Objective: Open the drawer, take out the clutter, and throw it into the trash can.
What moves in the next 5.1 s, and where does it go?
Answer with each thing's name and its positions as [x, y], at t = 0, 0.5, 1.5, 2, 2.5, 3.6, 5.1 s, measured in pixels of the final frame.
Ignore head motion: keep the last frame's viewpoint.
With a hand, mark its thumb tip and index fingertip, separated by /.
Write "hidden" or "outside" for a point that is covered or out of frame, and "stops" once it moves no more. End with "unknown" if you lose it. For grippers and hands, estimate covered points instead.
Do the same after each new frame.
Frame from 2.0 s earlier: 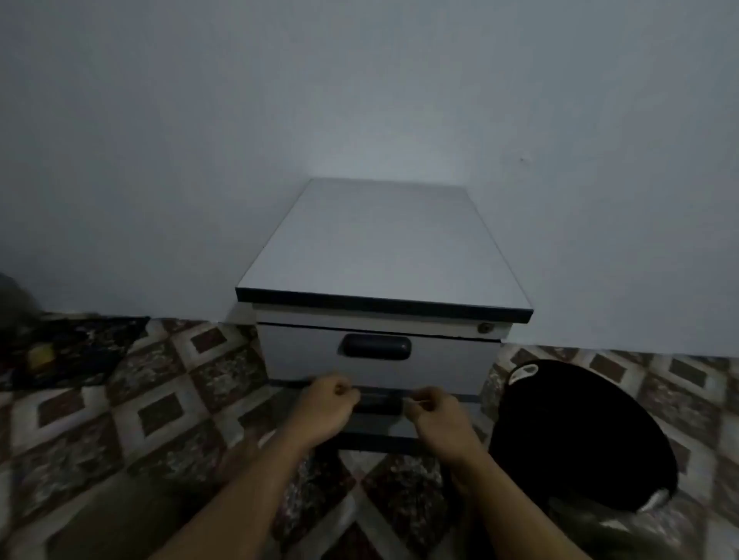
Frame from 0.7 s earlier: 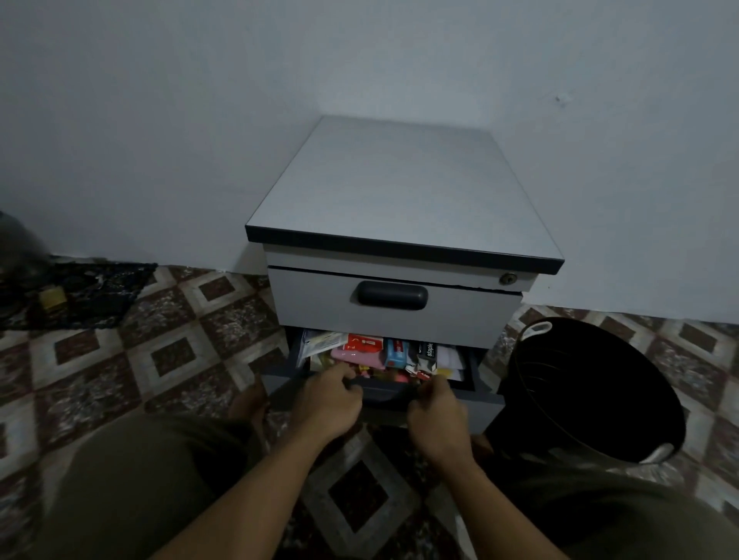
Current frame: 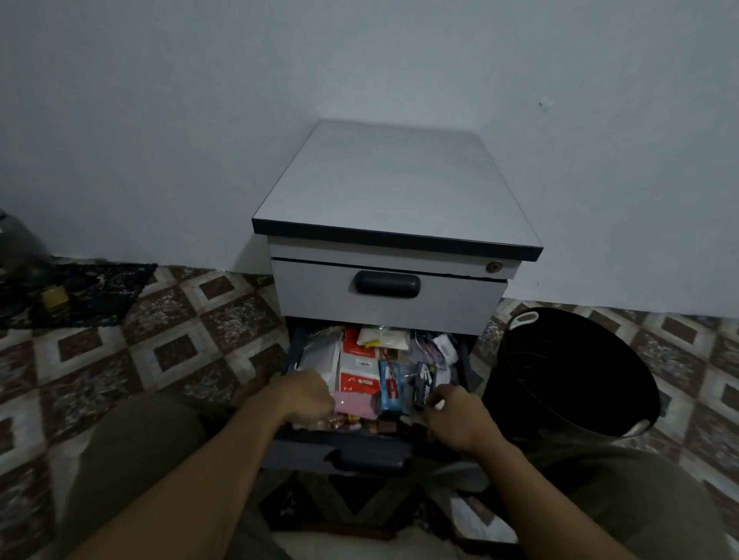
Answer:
grey lower drawer with black handle: [375, 398] [376, 406] [371, 424] [377, 420] stops
bunch of white and red wrappers: [364, 361] [364, 361] [364, 361] [367, 377] [368, 381] [372, 385] [365, 388]
left hand: [326, 402]/[321, 415] [326, 346]/[312, 332] [321, 391]/[313, 360] [358, 379]/[358, 361] [336, 393]/[336, 368] [360, 380]/[352, 361] [355, 382]/[368, 352]
right hand: [427, 409]/[428, 407] [445, 373]/[455, 357] [442, 402]/[456, 384] [404, 362]/[422, 345] [416, 372]/[415, 371] [401, 390]/[408, 385] [379, 382]/[386, 343]

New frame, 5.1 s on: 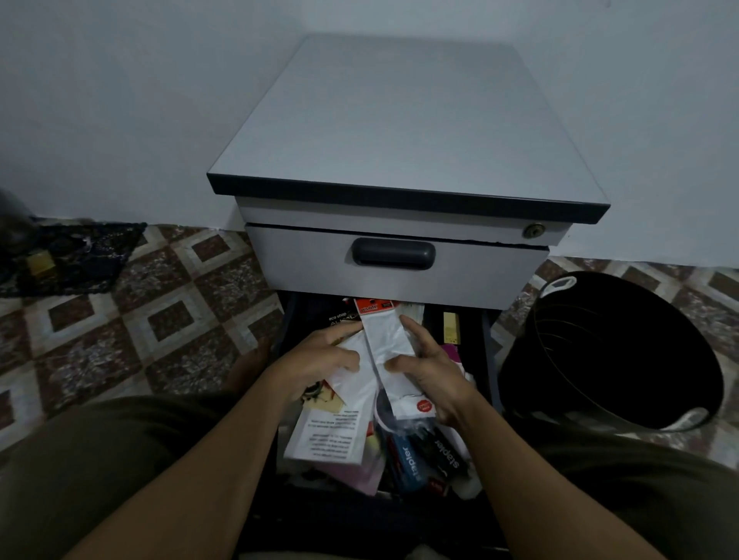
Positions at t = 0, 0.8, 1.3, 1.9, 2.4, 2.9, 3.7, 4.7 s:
bunch of white and red wrappers: [367, 381] [377, 415] [416, 434] [596, 366] [610, 360] [570, 363] stops
bunch of stapler boxes and plastic packaging: [402, 460] [402, 460] [402, 460] [402, 460] [402, 460] [402, 460] [402, 460] [382, 423]
left hand: [356, 371]/[372, 332] [358, 418]/[377, 359] [412, 436]/[436, 373] [615, 352]/[639, 316] [630, 334]/[638, 322] [622, 321]/[608, 307] [451, 310]/[455, 297] [361, 416]/[356, 365]
right hand: [384, 370]/[392, 322] [396, 418]/[410, 352] [456, 436]/[469, 366] [658, 373]/[663, 310] [660, 353]/[658, 325] [641, 342]/[658, 331] [534, 333]/[528, 311] [420, 415]/[432, 376]

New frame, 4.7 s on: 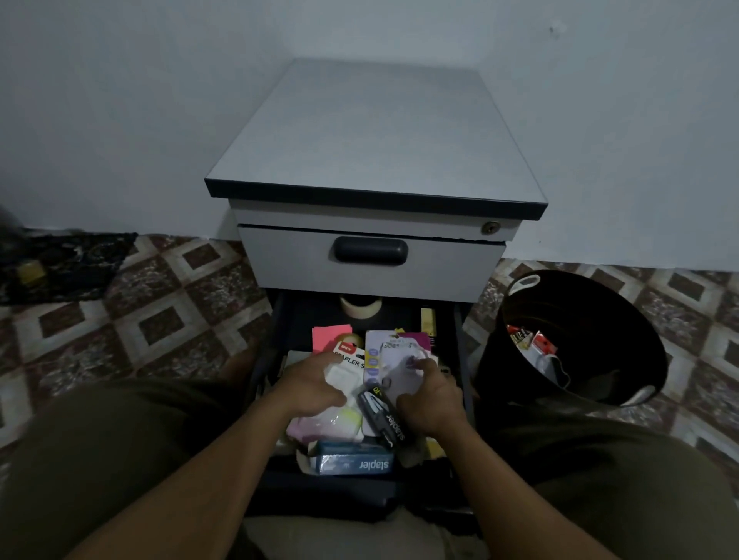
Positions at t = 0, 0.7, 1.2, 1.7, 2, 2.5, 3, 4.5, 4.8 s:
bunch of stapler boxes and plastic packaging: [363, 404] [360, 402] [359, 398] [358, 396] [354, 400] [359, 399] [353, 399] [355, 388] [359, 384]
left hand: [345, 399]/[340, 355] [341, 378]/[338, 352] [338, 355]/[333, 335] [331, 356]/[329, 339] [332, 375]/[325, 351] [332, 375]/[325, 351] [323, 386]/[321, 360] [342, 394]/[328, 353] [337, 399]/[322, 345]
right hand: [398, 397]/[410, 363] [399, 358]/[414, 329] [402, 340]/[415, 334] [409, 340]/[402, 343] [386, 390]/[377, 391] [393, 383]/[407, 377] [380, 394]/[405, 381] [396, 390]/[403, 353] [389, 397]/[396, 354]

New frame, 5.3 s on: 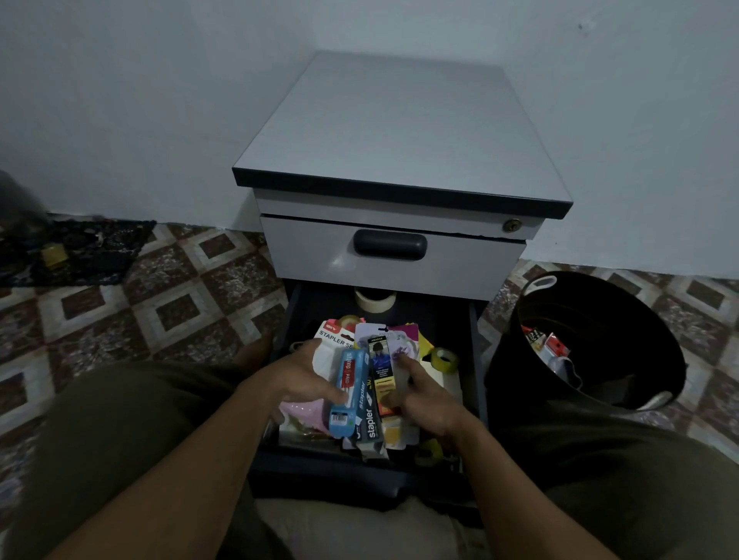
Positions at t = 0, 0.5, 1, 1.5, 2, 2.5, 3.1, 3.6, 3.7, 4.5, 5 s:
bunch of stapler boxes and plastic packaging: [363, 387] [366, 383] [373, 369] [372, 382] [372, 390] [374, 387] [376, 360] [371, 391] stops
left hand: [344, 401]/[322, 344] [341, 403]/[331, 345] [354, 379]/[343, 332] [365, 401]/[336, 333] [356, 402]/[324, 344] [372, 402]/[342, 362] [361, 358]/[344, 321] [355, 404]/[352, 356] [358, 396]/[357, 357] [338, 351]/[353, 381] [340, 373]/[345, 338]
right hand: [382, 394]/[395, 350] [389, 394]/[396, 358] [401, 376]/[407, 343] [395, 395]/[398, 360] [397, 398]/[397, 361] [402, 396]/[402, 360] [408, 370]/[406, 334] [396, 401]/[395, 361] [396, 400]/[395, 358] [400, 392]/[390, 354] [402, 384]/[399, 349]

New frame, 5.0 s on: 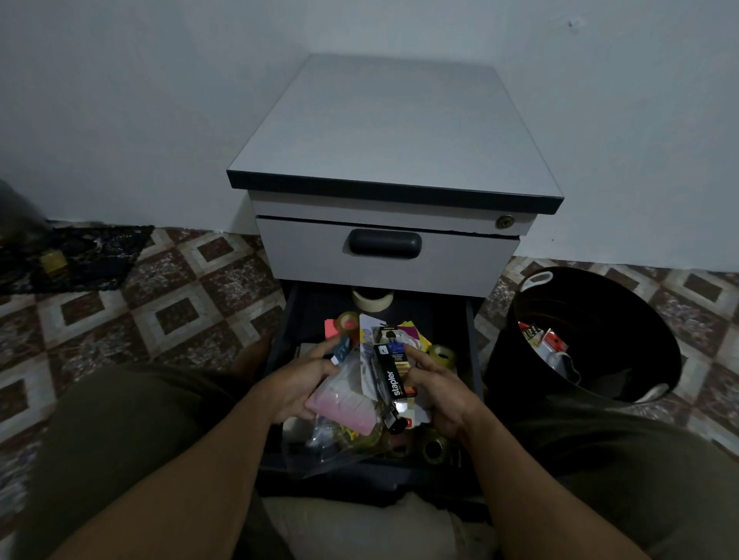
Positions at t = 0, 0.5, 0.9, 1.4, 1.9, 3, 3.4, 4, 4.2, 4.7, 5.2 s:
bunch of stapler boxes and plastic packaging: [367, 384] [369, 373] [368, 377] [368, 387] [372, 351] [494, 357] [582, 324] [610, 321] [585, 340] [566, 359] [566, 359]
left hand: [338, 371]/[343, 337] [360, 369]/[353, 323] [357, 369]/[351, 333] [361, 376]/[353, 343] [360, 332]/[353, 298] [492, 349]/[480, 293] [601, 303]/[574, 261] [628, 300]/[603, 278] [602, 318]/[572, 308] [579, 312]/[551, 314] [536, 288]/[530, 299]
right hand: [400, 381]/[396, 347] [405, 368]/[396, 333] [405, 374]/[394, 341] [403, 385]/[392, 353] [408, 347]/[387, 311] [545, 365]/[515, 315] [636, 321]/[611, 294] [661, 324]/[634, 289] [624, 341]/[602, 322] [615, 331]/[607, 332] [593, 306]/[579, 302]

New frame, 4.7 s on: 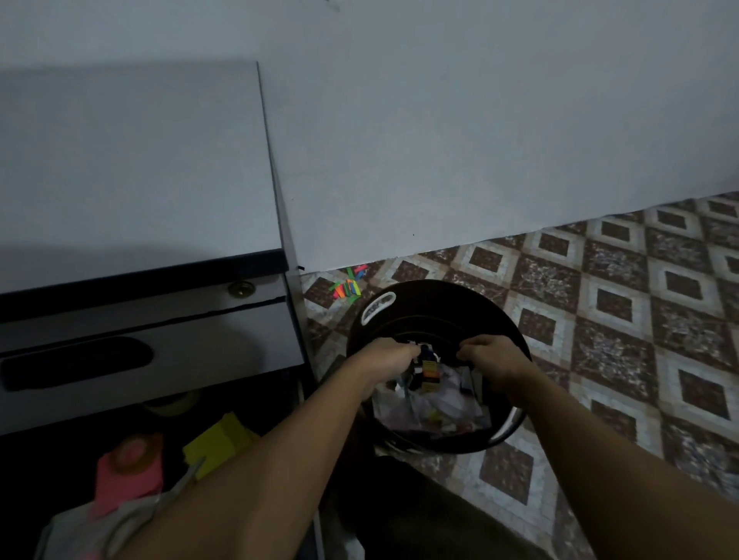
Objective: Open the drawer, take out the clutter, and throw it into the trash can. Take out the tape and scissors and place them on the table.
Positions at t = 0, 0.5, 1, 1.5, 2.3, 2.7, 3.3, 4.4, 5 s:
small yellowish tape roll: [133, 454] [133, 454] [133, 454] [133, 454] [127, 455] [62, 518] outside outside outside
small yellowish tape roll: [160, 557] [160, 557] [160, 557] [160, 557] [167, 543] [154, 513] outside outside outside
left hand: [418, 343]/[398, 345] [312, 371]/[317, 382] [41, 512]/[54, 527] [104, 536]/[98, 486] [138, 478]/[128, 444] [76, 547]/[65, 511] outside outside outside
right hand: [462, 352]/[457, 352] [412, 350]/[399, 346] [187, 469]/[174, 477] [177, 551]/[189, 498] outside/[175, 510] [140, 549]/[157, 477] outside outside outside

